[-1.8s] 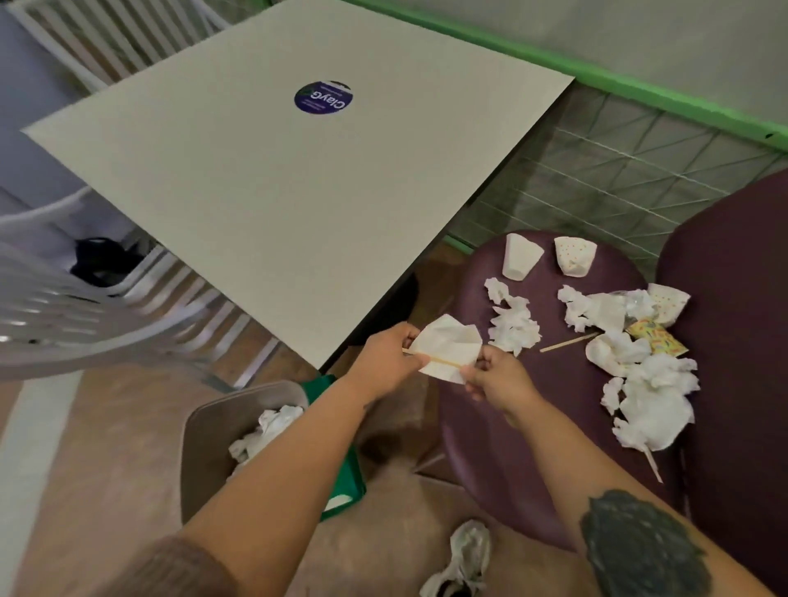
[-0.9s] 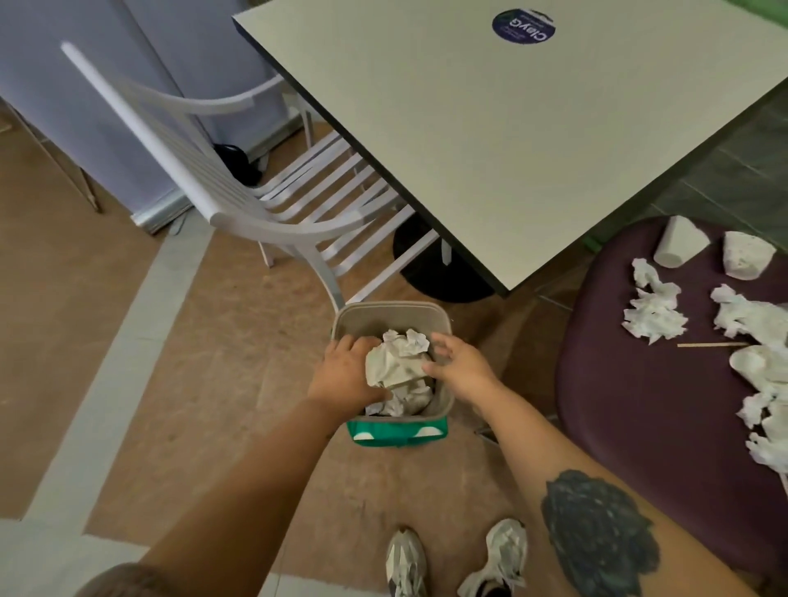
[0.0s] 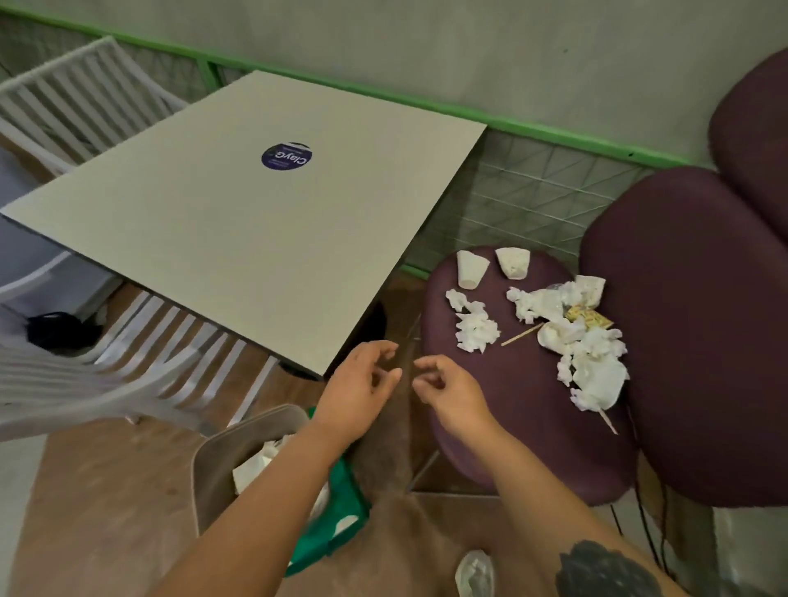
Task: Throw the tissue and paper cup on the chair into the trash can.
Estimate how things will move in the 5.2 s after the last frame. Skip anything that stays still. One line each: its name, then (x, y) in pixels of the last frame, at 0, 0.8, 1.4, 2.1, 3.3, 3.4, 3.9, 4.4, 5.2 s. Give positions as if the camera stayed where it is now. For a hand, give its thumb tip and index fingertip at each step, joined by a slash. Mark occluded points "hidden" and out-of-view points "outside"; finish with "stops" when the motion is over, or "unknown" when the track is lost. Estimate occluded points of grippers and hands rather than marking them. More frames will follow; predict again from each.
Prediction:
small twisted white tissue: (458, 300) (458, 300) (469, 302) (478, 297) (450, 328) (421, 350) (261, 456) (276, 427) hidden
crumpled white tissue piece: (526, 309) (526, 309) (521, 306) (528, 299) (470, 311) (442, 334) (304, 440) (303, 415) hidden
left hand: (399, 369)/(396, 344) (470, 297)/(474, 277) (458, 305)/(466, 299) (462, 295)/(472, 291) (441, 329)/(447, 318) (414, 349)/(420, 338) (233, 469)/(244, 443) (250, 453)/(257, 408) (359, 326)/(360, 309)
right hand: (412, 383)/(411, 366) (542, 321)/(542, 306) (510, 318)/(521, 296) (530, 304)/(528, 293) (480, 324)/(469, 317) (452, 343)/(443, 338) (318, 445)/(298, 438) (331, 451)/(312, 407) (401, 365)/(399, 322)

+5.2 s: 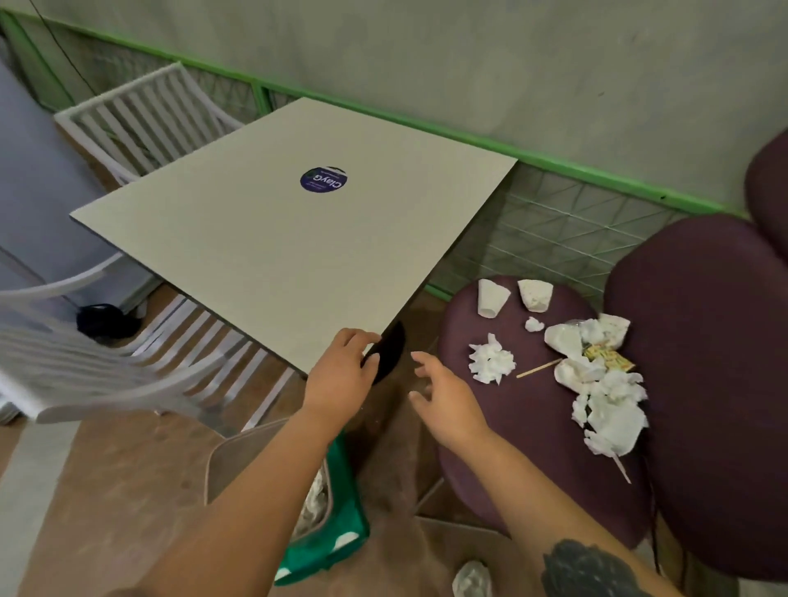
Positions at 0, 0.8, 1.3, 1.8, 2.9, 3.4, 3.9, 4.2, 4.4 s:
small white tissue ball: (533, 325) (533, 325) (533, 325) (536, 321) (537, 286) (437, 315) (277, 446) (254, 476) (254, 476)
crumpled white tissue: (486, 352) (486, 352) (486, 352) (490, 354) (509, 288) (413, 319) (224, 455) (211, 495) (211, 495)
left hand: (375, 349)/(378, 333) (507, 337)/(507, 323) (493, 346)/(510, 330) (479, 357)/(492, 350) (501, 283)/(504, 280) (404, 303)/(412, 307) (225, 458)/(240, 435) (216, 487)/(222, 442) (216, 474)/(225, 430)
right hand: (412, 390)/(413, 349) (571, 381)/(568, 356) (556, 356)/(552, 338) (528, 340)/(525, 320) (540, 293)/(534, 278) (435, 319)/(427, 306) (277, 451)/(263, 428) (273, 478)/(258, 430) (273, 464)/(265, 414)

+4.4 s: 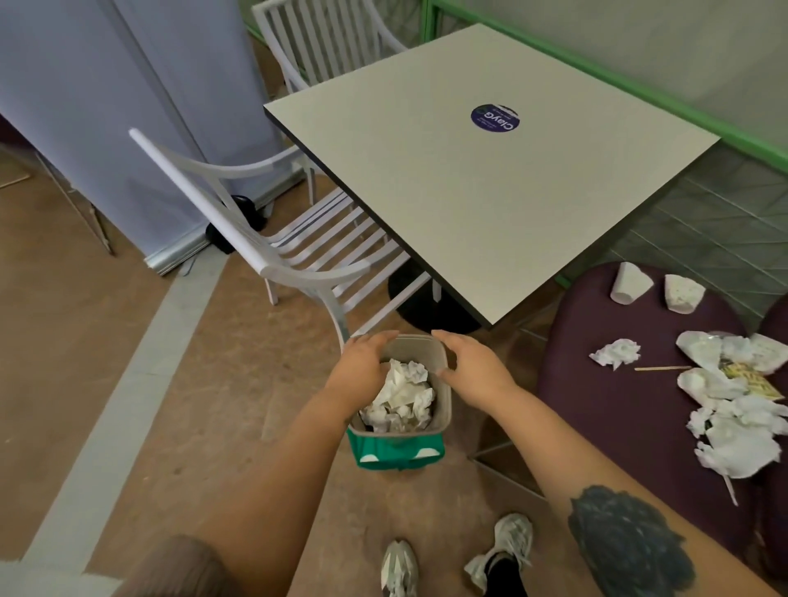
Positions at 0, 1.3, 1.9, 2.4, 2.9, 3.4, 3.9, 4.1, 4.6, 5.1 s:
crumpled white tissue: (616, 353) (616, 353) (616, 353) (623, 355) (608, 367) (661, 323) (673, 306) (645, 307) (511, 355) (402, 384)
left hand: (385, 360)/(394, 327) (681, 310)/(689, 282) (660, 334)/(664, 325) (624, 357)/(623, 343) (609, 353)/(603, 354) (659, 316)/(657, 311) (668, 299)/(673, 293) (648, 300)/(646, 295) (509, 347)/(505, 342) (375, 391)/(374, 372)
right hand: (437, 367)/(433, 324) (723, 339)/(729, 303) (728, 346)/(733, 322) (666, 349)/(652, 331) (634, 359)/(630, 355) (702, 321)/(699, 308) (725, 306)/(733, 290) (696, 308)/(696, 295) (545, 353)/(546, 347) (441, 385)/(428, 368)

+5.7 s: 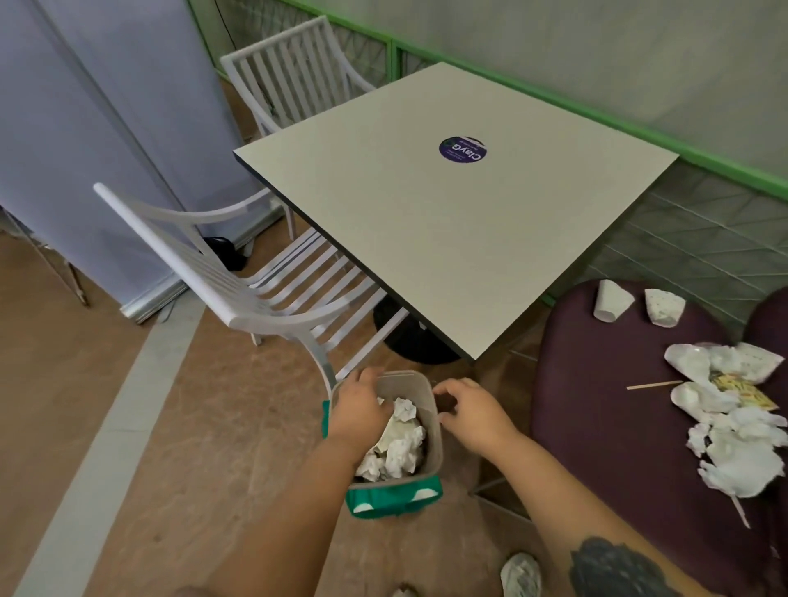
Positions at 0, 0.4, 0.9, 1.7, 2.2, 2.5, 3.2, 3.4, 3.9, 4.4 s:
plain white paper cup: (612, 300) (612, 300) (612, 300) (612, 300) (612, 300) (622, 299) (628, 294) (647, 286) (717, 275) (702, 275)
polka-dot paper cup: (664, 308) (664, 308) (664, 308) (664, 308) (664, 308) (660, 305) (657, 307) (673, 304) (736, 304) (719, 308)
left hand: (391, 399)/(383, 370) (469, 346)/(466, 318) (610, 337)/(611, 312) (683, 334)/(680, 307) (644, 308)/(634, 267) (634, 313)/(625, 271) (632, 307)/(629, 277) (652, 303)/(645, 267) (716, 301)/(706, 252) (700, 307)/(676, 247)
right hand: (438, 413)/(430, 388) (501, 380)/(500, 346) (631, 377)/(629, 347) (730, 365)/(726, 345) (681, 316)/(697, 302) (656, 316)/(684, 287) (662, 309)/(678, 282) (678, 303)/(701, 274) (756, 306)/(781, 265) (734, 325)/(770, 268)

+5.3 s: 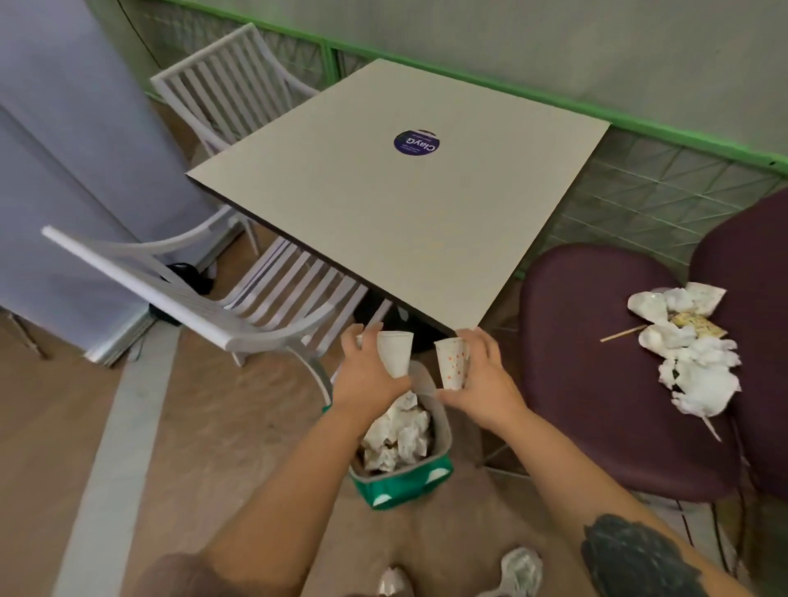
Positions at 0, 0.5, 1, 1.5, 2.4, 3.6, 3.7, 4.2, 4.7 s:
plain white paper cup: (393, 352) (351, 387) (377, 410) (386, 452) hidden hidden hidden hidden hidden
polka-dot paper cup: (452, 362) (416, 431) stops
crushed white paper cup: (707, 386) (707, 386) (707, 386) (707, 386) (707, 386) (707, 386) (707, 390) (701, 388) (712, 362)
large crumpled white tissue: (710, 353) (710, 353) (710, 353) (710, 353) (710, 353) (715, 350) (703, 353) (696, 353) (746, 319)
left hand: (414, 377)/(379, 323) (375, 410)/(337, 361) (400, 436)/(358, 382) (411, 388)/(394, 348) (700, 372)/(676, 329) (713, 380)/(695, 355) (709, 384)/(691, 360) (689, 376)/(685, 371) (704, 352)/(697, 345)
right hand: (433, 395)/(457, 330) (408, 419)/(440, 350) (415, 431)/(428, 377) (438, 406)/(456, 353) (718, 412)/(740, 363) (742, 356)/(739, 337) (732, 354)/(726, 335) (713, 344)/(716, 342) (765, 317)/(773, 315)

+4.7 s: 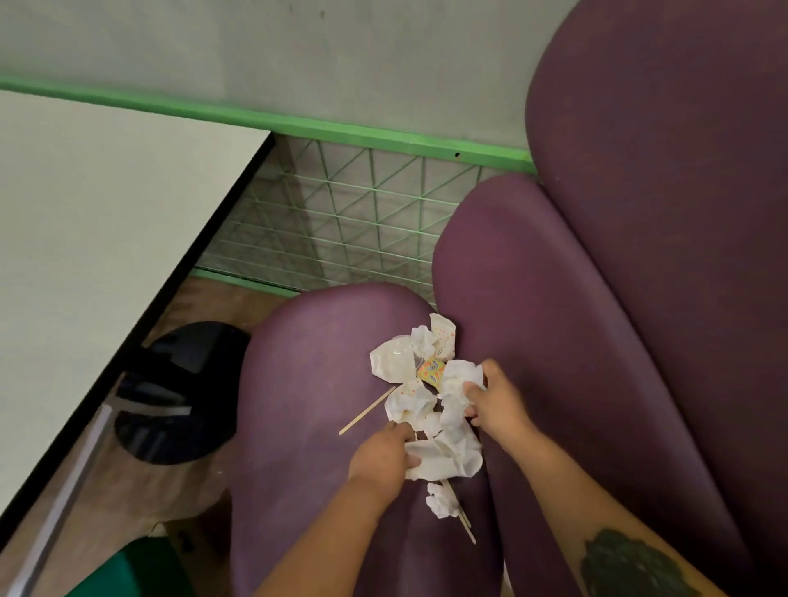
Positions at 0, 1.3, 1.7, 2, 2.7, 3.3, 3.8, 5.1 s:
crushed white paper cup: (432, 459) outside outside outside hidden hidden hidden hidden
large crumpled white tissue: (459, 384) outside outside outside hidden hidden hidden hidden
small white tissue scrap: (411, 456) (411, 456) (411, 456) (411, 456) (411, 456) (411, 456) (411, 456) (404, 475)
small white tissue with wooden stirrer: (442, 500) (442, 500) (442, 500) (442, 500) (442, 500) (442, 500) hidden (423, 499)
left hand: (415, 454)/(413, 438) outside outside outside outside outside (335, 501)/(336, 459) (399, 476)/(404, 465)
right hand: (469, 386)/(474, 383) outside outside outside outside outside (387, 530)/(388, 505) (428, 492)/(435, 488)

